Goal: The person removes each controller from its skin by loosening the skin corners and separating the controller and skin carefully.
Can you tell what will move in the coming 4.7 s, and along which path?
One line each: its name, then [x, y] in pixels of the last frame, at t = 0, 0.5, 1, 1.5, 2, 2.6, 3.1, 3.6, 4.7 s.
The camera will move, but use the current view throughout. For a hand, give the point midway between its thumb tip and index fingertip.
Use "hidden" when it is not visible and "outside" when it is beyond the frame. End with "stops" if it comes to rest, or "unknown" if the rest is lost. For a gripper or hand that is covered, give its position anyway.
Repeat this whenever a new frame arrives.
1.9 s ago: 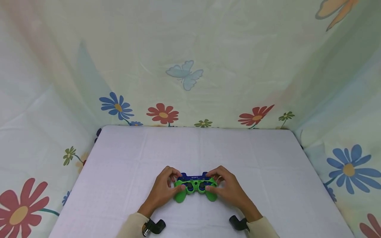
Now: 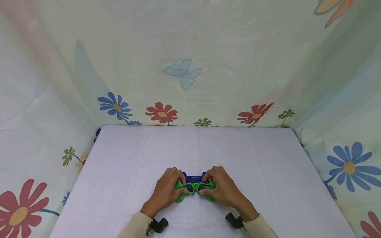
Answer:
left hand: [195, 188] [199, 185] [199, 185] [199, 188] [200, 188] [201, 190] [200, 193] [190, 194] [187, 190]
right hand: [210, 188] [207, 185] [207, 184] [208, 188] [209, 190] [210, 193] [210, 192] [219, 191] [220, 188]

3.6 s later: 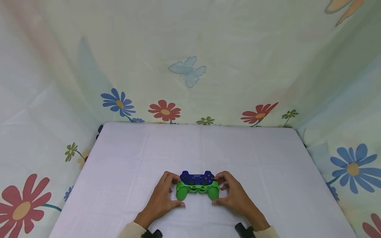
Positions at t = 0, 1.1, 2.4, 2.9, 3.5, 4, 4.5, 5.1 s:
blue game controller: [197, 179] [197, 176] [195, 177] [194, 177] [194, 176] [196, 167] stops
green silicone controller skin: [198, 189] [197, 184] [196, 185] [195, 187] [194, 188] [196, 192] [194, 201] [194, 198]
right hand: [221, 190] [223, 187] [221, 188] [222, 192] [221, 193] [218, 194] [216, 196] [220, 192]

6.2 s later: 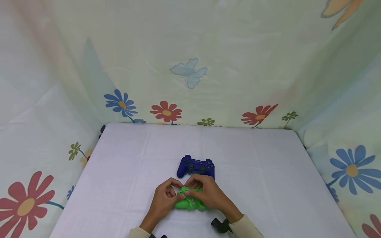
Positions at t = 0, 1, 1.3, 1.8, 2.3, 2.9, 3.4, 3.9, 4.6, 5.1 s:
green silicone controller skin: [190, 200] [192, 197] [193, 197] [199, 197] [200, 198] [200, 197] [198, 198] [193, 198] stops
left hand: [192, 190] [186, 194] [192, 192] [216, 195] [216, 192] [210, 183] [208, 186] [193, 188] stops
right hand: [193, 189] [206, 183] [216, 188] [217, 191] [220, 198] [220, 201] [223, 201] [213, 189] [218, 187] [216, 187]

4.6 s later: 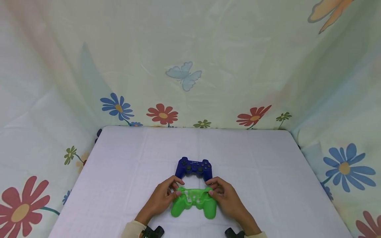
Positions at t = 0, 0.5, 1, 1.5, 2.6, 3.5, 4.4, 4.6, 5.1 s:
green silicone controller skin: [193, 199] [192, 199] [192, 197] [193, 199] [168, 188] [134, 168] stops
left hand: [192, 188] [190, 189] [187, 188] [187, 194] [162, 186] [131, 166] [133, 164] [140, 163] [175, 158]
right hand: [215, 188] [213, 188] [213, 191] [217, 196] [193, 185] [158, 167] [157, 166] [163, 164] [192, 158]

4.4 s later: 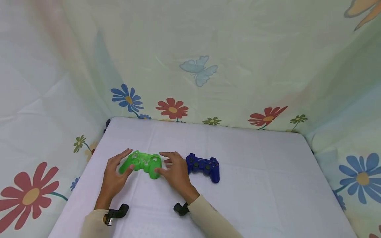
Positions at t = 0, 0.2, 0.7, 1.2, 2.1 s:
left hand: [141, 158] [148, 157] [184, 155] [202, 157] [197, 161]
right hand: [165, 161] [171, 160] [201, 156] [220, 161] [214, 165]

